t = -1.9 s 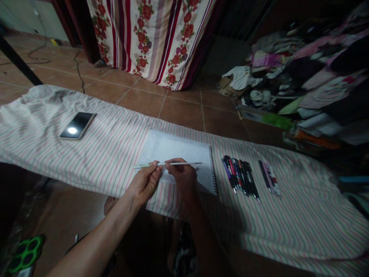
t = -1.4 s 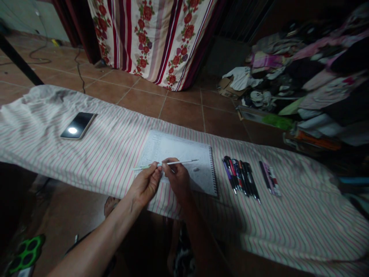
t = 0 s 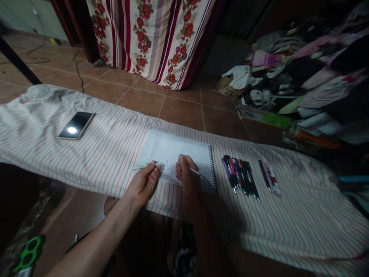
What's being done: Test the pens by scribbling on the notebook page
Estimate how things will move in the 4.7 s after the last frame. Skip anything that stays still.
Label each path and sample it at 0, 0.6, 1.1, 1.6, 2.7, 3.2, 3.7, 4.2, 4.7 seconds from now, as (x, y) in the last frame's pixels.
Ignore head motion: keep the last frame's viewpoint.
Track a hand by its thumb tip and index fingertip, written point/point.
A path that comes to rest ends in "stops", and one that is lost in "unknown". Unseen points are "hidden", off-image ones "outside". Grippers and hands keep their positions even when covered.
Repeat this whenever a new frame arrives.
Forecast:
pale green pen: (146, 166) (147, 166) (147, 166) (148, 166) (149, 166) (151, 166) (160, 164) (171, 168) (172, 169)
thin white ink refill: (194, 171) (188, 162) (183, 164) (181, 165) (168, 164) hidden hidden hidden hidden
left hand: (154, 165)/(153, 162) (154, 165)/(154, 162) (155, 165)/(155, 161) (157, 166)/(156, 163) (158, 166)/(158, 164) (158, 165)/(159, 163) (167, 165)/(171, 170) (173, 175)/(176, 164) (173, 175)/(175, 167)
right hand: (180, 154)/(179, 163) (182, 157)/(181, 160) (175, 161)/(176, 165) (169, 164)/(172, 166) (167, 164)/(166, 163) (167, 164)/(166, 161) (178, 160)/(177, 158) (176, 164)/(176, 162) (179, 162)/(175, 161)

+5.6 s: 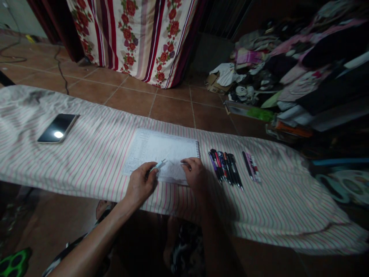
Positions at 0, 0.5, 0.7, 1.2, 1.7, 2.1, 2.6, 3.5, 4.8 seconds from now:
right hand: (183, 165)/(181, 162) (182, 163)/(180, 158) (184, 164)/(182, 161) (186, 164)/(185, 158) (175, 163)/(173, 163) (173, 163)/(172, 165) (174, 159)/(174, 158) stops

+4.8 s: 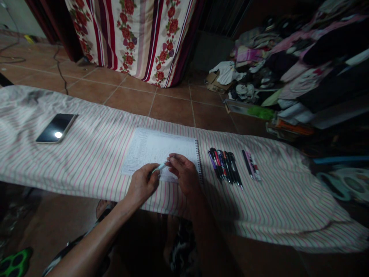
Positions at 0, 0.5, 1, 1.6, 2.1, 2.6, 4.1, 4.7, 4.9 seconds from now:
small silver pen tip cone: hidden hidden hidden hidden (186, 163) (183, 157) (172, 159) (169, 161) (167, 161)
right hand: (171, 157)/(170, 156) (169, 158)/(169, 157) (165, 160)/(165, 158) (167, 160)/(167, 153) (185, 165)/(183, 161) (179, 158)/(178, 156) (174, 158)/(171, 155) (169, 161)/(168, 158) (167, 162)/(167, 159)

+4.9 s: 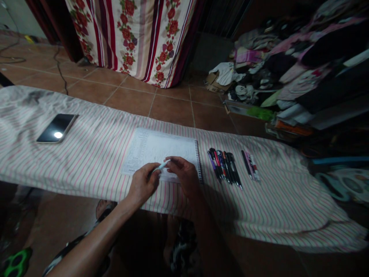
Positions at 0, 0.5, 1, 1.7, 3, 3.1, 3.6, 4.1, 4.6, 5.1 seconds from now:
pale green pen: (161, 166) (160, 169) (163, 171) (160, 169) (159, 173) (159, 172) (156, 170) (157, 169) (157, 169) (156, 166)
left hand: (159, 171)/(161, 167) (157, 172)/(161, 169) (159, 176)/(167, 169) (155, 173)/(161, 168) (153, 176)/(159, 173) (153, 175)/(159, 172) (152, 173)/(157, 171) (152, 172)/(156, 169) (153, 172)/(157, 170) (153, 169)/(154, 166)
right hand: (167, 162)/(167, 160) (166, 165)/(168, 169) (167, 161)/(172, 178) (167, 168)/(164, 167) (163, 167)/(165, 180) (164, 164)/(164, 178) (162, 169)/(160, 169) (164, 167)/(162, 165) (163, 168)/(163, 167) (163, 164)/(162, 158)

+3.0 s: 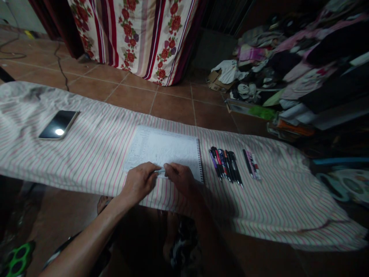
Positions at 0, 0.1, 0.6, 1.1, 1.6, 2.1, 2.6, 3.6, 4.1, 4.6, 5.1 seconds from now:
pale green pen: (160, 171) (161, 169) (158, 168) (159, 166) (158, 167) (158, 163) (140, 167) (145, 161) (151, 154) (161, 156) (169, 160)
left hand: (155, 173)/(160, 170) (155, 172)/(161, 169) (154, 170)/(158, 168) (154, 169)/(157, 167) (155, 169)/(158, 167) (155, 166)/(156, 163) (137, 156)/(139, 153) (137, 152)/(140, 149) (146, 154)/(146, 154) (146, 161)/(147, 158) (147, 184)/(153, 175)
right hand: (165, 164)/(166, 177) (166, 161)/(165, 176) (164, 166)/(162, 167) (166, 165)/(163, 162) (165, 165)/(164, 165) (165, 161)/(164, 155) (144, 185)/(144, 156) (141, 177)/(146, 155) (158, 158)/(155, 153) (158, 152)/(160, 154) (154, 155)/(155, 158)

